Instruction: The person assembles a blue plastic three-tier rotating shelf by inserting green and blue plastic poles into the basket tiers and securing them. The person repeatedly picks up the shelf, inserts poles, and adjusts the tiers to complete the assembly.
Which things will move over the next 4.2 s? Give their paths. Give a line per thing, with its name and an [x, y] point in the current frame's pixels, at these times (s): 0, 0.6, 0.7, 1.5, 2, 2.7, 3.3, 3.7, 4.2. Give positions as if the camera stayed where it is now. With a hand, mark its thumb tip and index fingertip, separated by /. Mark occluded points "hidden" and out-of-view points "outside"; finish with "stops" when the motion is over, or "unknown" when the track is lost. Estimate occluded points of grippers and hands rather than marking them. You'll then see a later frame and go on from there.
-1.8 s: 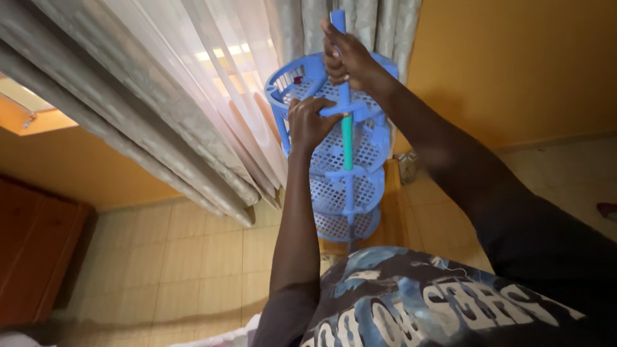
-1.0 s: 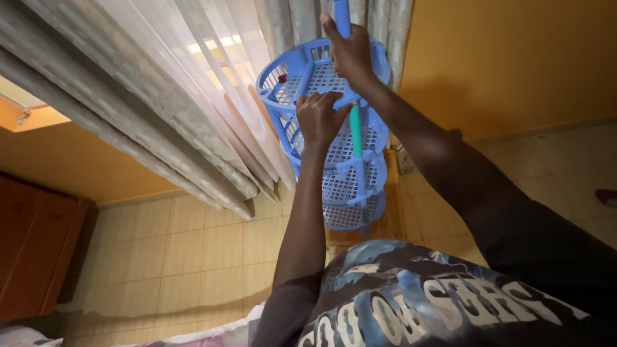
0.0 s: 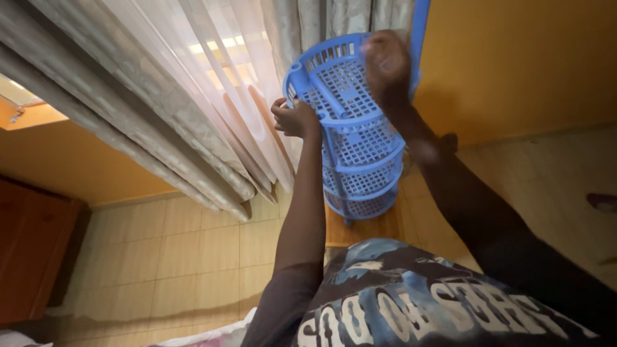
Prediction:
blue tiered plastic shelf: [355, 135] [356, 132] [357, 131] [353, 146] [348, 151] [350, 150] stops
blue plastic pole: [326, 94] [350, 65] [335, 81] [363, 43] [330, 68] [315, 62] stops
left hand: [293, 101]/[281, 100] [291, 97]/[279, 95] [293, 94]/[284, 87] [302, 101]/[312, 115] [305, 98]/[313, 113] [304, 94]/[314, 109] [306, 97]/[315, 112] stops
right hand: [370, 55]/[377, 51] [352, 91]/[358, 83] [349, 101]/[354, 95] [352, 42]/[346, 48] [345, 23]/[326, 45] [321, 40]/[313, 71] [306, 30]/[314, 59] [301, 34]/[312, 58] [296, 48]/[312, 70]

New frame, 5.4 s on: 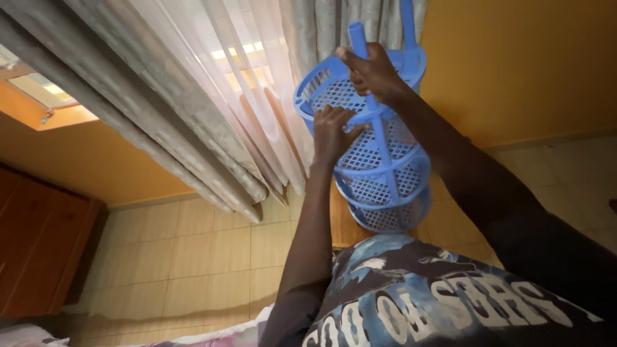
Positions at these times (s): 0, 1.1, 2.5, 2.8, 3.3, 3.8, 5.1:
blue plastic pole: [364, 66] [435, 50] stops
blue plastic pole: hidden hidden outside outside outside outside [344, 70]
blue plastic pole: hidden hidden outside outside outside outside [313, 57]
left hand: [370, 129]/[354, 115] [489, 162]/[480, 153] outside outside outside outside [319, 75]/[306, 63]
right hand: [339, 53]/[353, 66] [480, 79]/[492, 81] outside outside outside outside [369, 63]/[371, 70]

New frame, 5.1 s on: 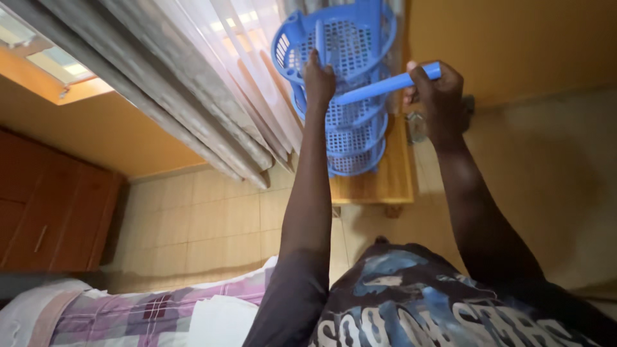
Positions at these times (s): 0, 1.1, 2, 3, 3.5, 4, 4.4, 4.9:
blue tiered plastic shelf: [342, 94] [337, 100] [320, 111] [314, 110] [321, 108] [326, 110] [329, 106] [321, 100]
blue plastic pole: [386, 85] [344, 44] [341, 20] [349, 17] [363, 25] [369, 34] [388, 38] [380, 35]
left hand: [327, 66]/[311, 50] [299, 69]/[303, 83] [323, 50]/[327, 67] [327, 46]/[326, 63] [332, 39]/[332, 56] [335, 42]/[331, 60] stops
right hand: [410, 68]/[411, 77] [377, 9]/[372, 22] outside/[353, 1] outside/[353, 10] outside/[357, 13] outside/[377, 19] outside/[393, 18] outside/[381, 14]

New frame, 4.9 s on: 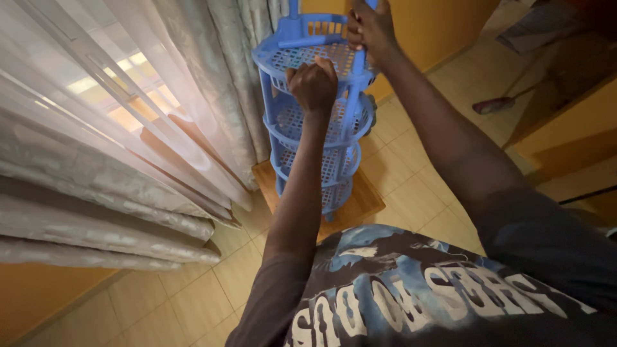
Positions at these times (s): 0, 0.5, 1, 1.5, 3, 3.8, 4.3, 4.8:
blue tiered plastic shelf: [318, 120] [321, 121] [315, 115] [316, 110] [361, 112] [367, 114] [369, 111] [370, 109]
blue plastic pole: [363, 37] [366, 39] outside stops
blue plastic pole: [308, 41] [308, 41] [298, 36] outside outside outside stops
left hand: [319, 57]/[323, 79] [322, 55]/[325, 78] [321, 58]/[322, 82] [319, 55]/[322, 78] [319, 57]/[326, 76] [356, 47]/[357, 69] [358, 45]/[358, 66] [354, 42]/[355, 63]
right hand: outside/[360, 16] [357, 0]/[364, 22] [312, 39]/[309, 19] outside [439, 8]/[438, 15] outside outside outside

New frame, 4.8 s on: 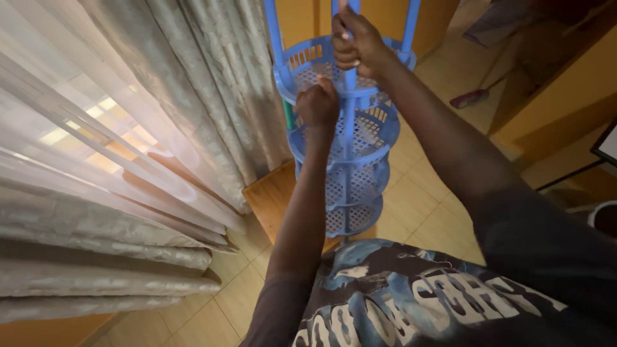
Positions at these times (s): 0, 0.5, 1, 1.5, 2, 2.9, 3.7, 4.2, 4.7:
blue tiered plastic shelf: [345, 141] [343, 138] [345, 141] [339, 148] [310, 143] [295, 179] stops
blue plastic pole: [352, 40] [343, 44] [351, 48] [349, 58] [373, 83] [282, 84] stops
left hand: [321, 77]/[325, 95] [317, 78]/[323, 95] [317, 77]/[323, 93] [320, 101]/[324, 116] [369, 133]/[358, 137] [571, 167]/[569, 163] outside outside outside
right hand: outside/[348, 36] [328, 16]/[337, 36] [333, 19]/[342, 44] [329, 43]/[339, 61] [372, 63]/[371, 88] [612, 141]/[585, 142] outside outside outside

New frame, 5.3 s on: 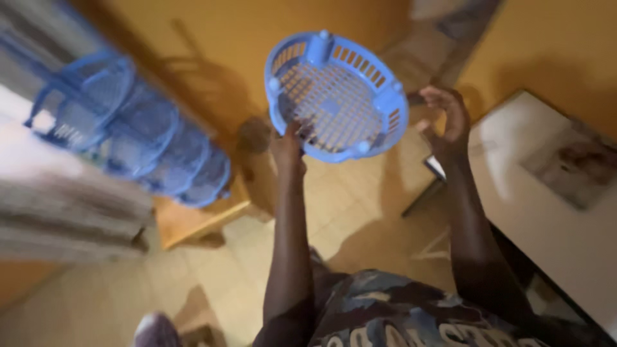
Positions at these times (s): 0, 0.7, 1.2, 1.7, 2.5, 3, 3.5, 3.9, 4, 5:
blue tiered plastic shelf: [130, 130] [130, 130] [130, 130] [130, 130] [112, 93] [103, 92] [99, 93] [98, 92] [96, 98] [103, 101]
blue plastic pole: [70, 21] [70, 21] [70, 21] [70, 21] [75, 23] outside outside outside outside outside
round blue basket tier: [335, 96] [67, 47] [23, 4] outside outside outside outside outside outside outside
left hand: [296, 123]/[292, 115] [46, 79]/[53, 78] [97, 83]/[97, 72] [67, 36]/[48, 21] [76, 26]/[89, 20] [31, 6]/outside [23, 5]/outside outside outside outside
right hand: [417, 122]/[429, 91] [162, 79]/[146, 59] unknown

